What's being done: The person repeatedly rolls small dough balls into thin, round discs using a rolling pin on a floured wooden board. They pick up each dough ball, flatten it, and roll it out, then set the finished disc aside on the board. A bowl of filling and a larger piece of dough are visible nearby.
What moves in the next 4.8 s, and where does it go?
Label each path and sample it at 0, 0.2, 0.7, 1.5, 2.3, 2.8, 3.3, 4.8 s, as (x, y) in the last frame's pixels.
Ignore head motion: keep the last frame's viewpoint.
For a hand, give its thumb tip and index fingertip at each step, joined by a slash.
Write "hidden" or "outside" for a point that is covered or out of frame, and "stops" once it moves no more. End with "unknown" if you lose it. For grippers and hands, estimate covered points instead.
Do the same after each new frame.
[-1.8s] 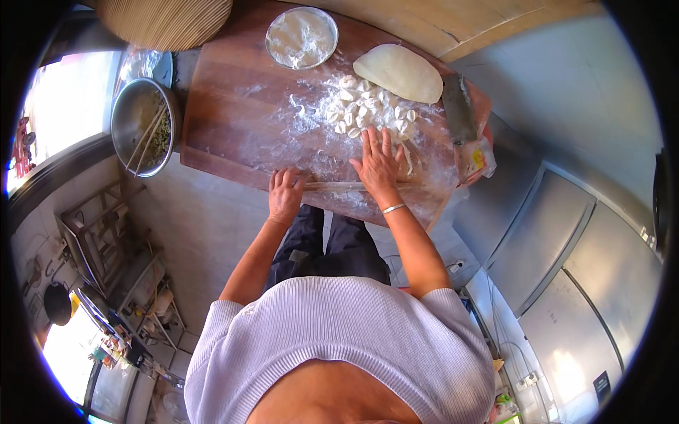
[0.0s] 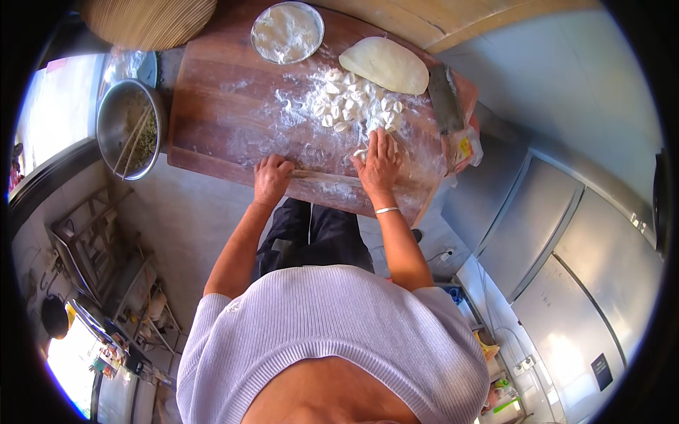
wooden rolling pin: (331, 177) (331, 177) (331, 174) (331, 175) (333, 178) (331, 178) (334, 152) (334, 181)
small dough piece: (360, 154) (359, 155) (330, 153) (330, 153) (330, 153) (327, 155) (331, 164) (331, 164)
small dough piece: hidden hidden hidden (364, 154) (360, 148) (360, 124) stops
left hand: (287, 174)/(290, 169) (288, 175)/(290, 169) (289, 177)/(290, 168) (289, 178)/(291, 170) (291, 182)/(292, 174) (291, 183)/(292, 173) (297, 155)/(284, 129) (289, 185)/(289, 178)
right hand: (354, 157)/(373, 133) (344, 161)/(372, 132) (343, 150)/(371, 120) (334, 183)/(346, 159) (363, 151)/(366, 141) (331, 169)/(334, 154) (363, 167)/(395, 145) (358, 186)/(375, 163)

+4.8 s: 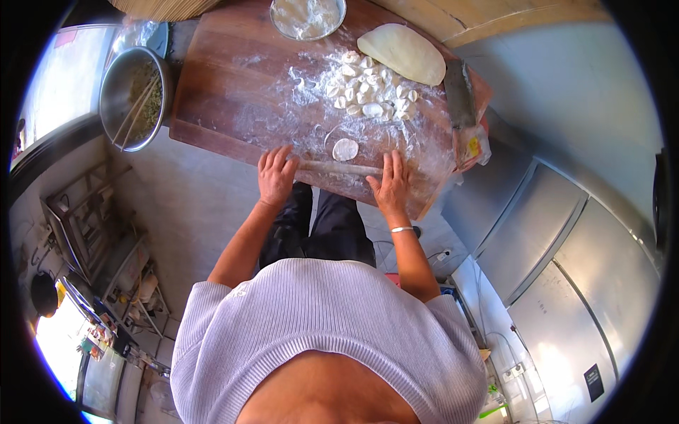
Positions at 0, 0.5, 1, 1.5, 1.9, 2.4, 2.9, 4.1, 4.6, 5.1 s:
wooden rolling pin: (339, 167) (331, 183) (325, 192) (324, 189) (329, 169) (331, 164) (328, 173) (336, 172) (327, 181) (329, 182)
small dough piece: (345, 149) (340, 149) (316, 157) (355, 147) (333, 157) (333, 157) (333, 157) (344, 152) (340, 154) (337, 156)
left hand: (293, 167)/(294, 160) (297, 183)/(298, 175) (293, 195)/(293, 188) (288, 191)/(290, 184) (288, 168)/(288, 154) (303, 158)/(292, 124) (289, 167)/(291, 152) (296, 169)/(297, 163) (291, 184)/(289, 178) (293, 185)/(291, 180)
right hand: (365, 174)/(383, 152) (343, 153)/(351, 150) (327, 169)/(328, 159) (322, 187)/(343, 154) (348, 186)/(374, 163) (348, 187)/(379, 160) (347, 191)/(371, 165) (347, 159)/(361, 146) (345, 149)/(357, 149) (346, 149)/(353, 148)

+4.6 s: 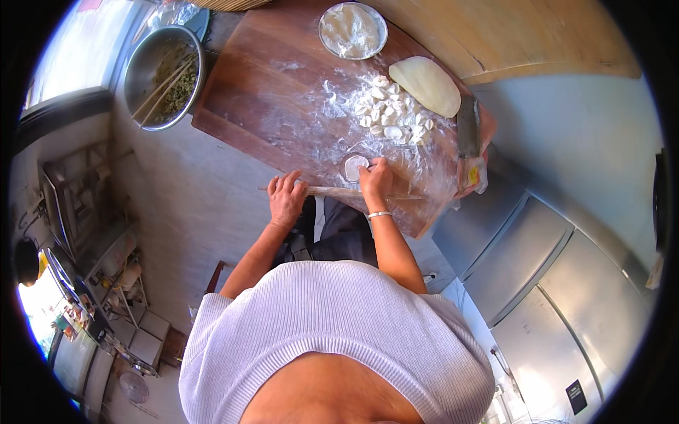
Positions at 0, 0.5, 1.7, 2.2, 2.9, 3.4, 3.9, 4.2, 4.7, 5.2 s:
wooden rolling pin: (339, 192) (341, 193) (344, 185) (355, 166) (357, 169) (358, 170) (344, 192) (350, 179) (357, 172) (359, 174)
small dough piece: (355, 167) (352, 170) (308, 116) stops
small dough piece: (393, 131) (393, 131) (372, 147) (358, 171) (358, 171) (358, 171) (362, 173) (381, 172) stops
left hand: (304, 190)/(303, 184) (306, 192)/(305, 187) (309, 182)/(310, 174) (317, 168)/(312, 144) (330, 172)/(314, 138) (328, 169)/(315, 137) (303, 185)/(302, 181) (303, 180)/(304, 167) (319, 180)/(310, 146) (326, 179)/(316, 148)
right hand: (358, 164)/(369, 165) (359, 164)/(366, 164) (358, 169)/(370, 147) (380, 172)/(410, 155) (380, 187)/(413, 167) (382, 184)/(414, 165) (347, 197)/(362, 172) (365, 195)/(389, 171) (375, 193)/(405, 167) (382, 189)/(411, 166)

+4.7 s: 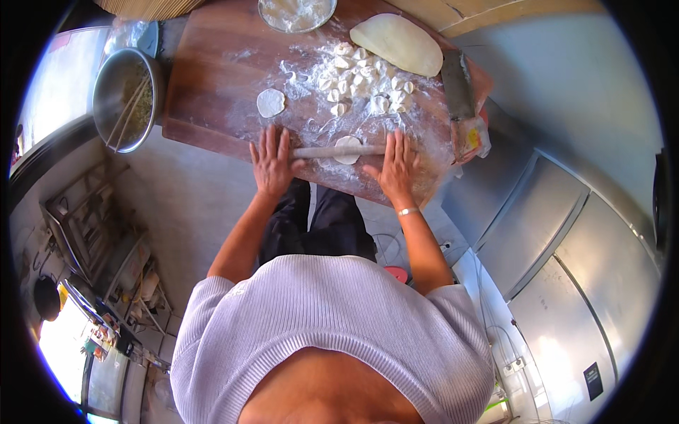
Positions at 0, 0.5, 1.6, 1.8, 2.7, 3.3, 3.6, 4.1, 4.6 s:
wooden rolling pin: (339, 152) (342, 153) (337, 172) (336, 179) (328, 179) (332, 171) (332, 168) (337, 167) (328, 158)
small dough piece: (347, 149) (347, 149) (347, 149) (351, 161) (323, 153) (273, 103) stops
left hand: (301, 166)/(284, 133) (308, 164)/(290, 134) (300, 170)/(298, 150) (298, 177)/(298, 168) (295, 180)/(294, 173) (293, 172)/(294, 164) (292, 170)/(293, 162) (287, 167)/(291, 158) (276, 156)/(280, 148)
right hand: (363, 171)/(392, 139) (371, 166)/(398, 136) (359, 182)/(383, 156) (356, 170)/(372, 155) (334, 149)/(337, 145) (349, 140)/(359, 113) (338, 143)/(355, 112) (349, 122)/(359, 98) (359, 128)/(373, 101)

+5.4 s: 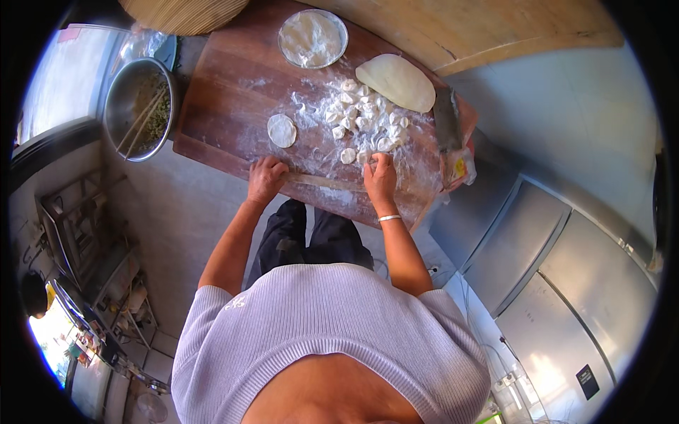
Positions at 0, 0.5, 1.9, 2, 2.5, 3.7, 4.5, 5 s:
right hand: (363, 165)/(372, 154) (338, 151)/(358, 120) (338, 158)/(357, 126) (337, 157)/(354, 125) (325, 174)/(335, 134) (313, 160)/(327, 126) (325, 158)/(341, 125) (309, 152)/(325, 117)

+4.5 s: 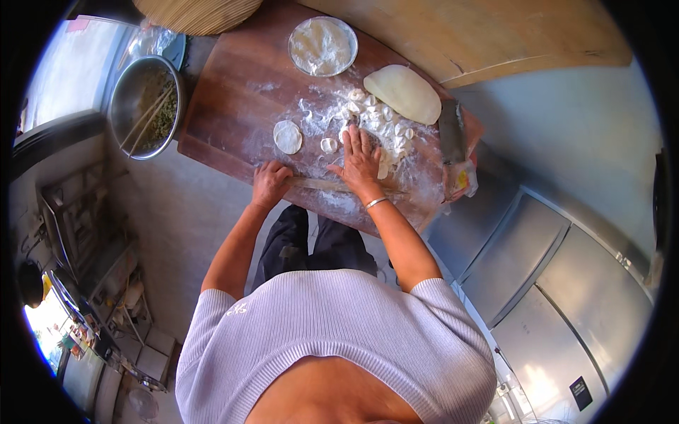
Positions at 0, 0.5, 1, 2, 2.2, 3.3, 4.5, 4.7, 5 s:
small dough piece: hidden hidden hidden hidden hidden (403, 151) (388, 180) stops
left hand: (286, 184)/(288, 176) (286, 185)/(288, 177) (287, 184)/(288, 176) (283, 178)/(276, 160) (291, 170)/(276, 156) (270, 151)/(266, 149) stops
right hand: (330, 165)/(347, 133) (314, 159)/(332, 125) (316, 150)/(336, 114) (338, 131)/(351, 107) (326, 137)/(352, 107) (396, 150)/(407, 145) (385, 181)/(390, 170) (396, 171)/(405, 160) (382, 159)/(401, 140)

